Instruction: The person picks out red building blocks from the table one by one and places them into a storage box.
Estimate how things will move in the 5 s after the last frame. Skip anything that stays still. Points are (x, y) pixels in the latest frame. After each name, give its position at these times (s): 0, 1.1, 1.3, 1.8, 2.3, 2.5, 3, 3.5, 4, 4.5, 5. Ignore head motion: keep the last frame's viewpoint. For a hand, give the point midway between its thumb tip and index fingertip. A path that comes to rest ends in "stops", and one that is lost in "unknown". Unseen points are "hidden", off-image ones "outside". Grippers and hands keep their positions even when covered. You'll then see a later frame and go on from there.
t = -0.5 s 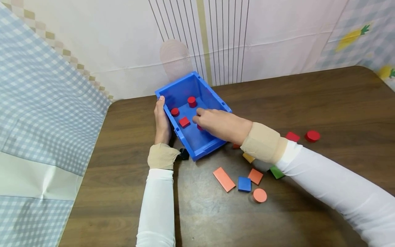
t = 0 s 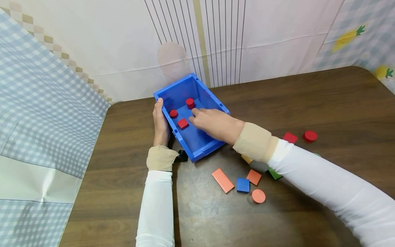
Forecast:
right hand: (197, 124) (195, 121) (195, 120) (194, 120) (194, 119) (194, 118) (194, 116) stops

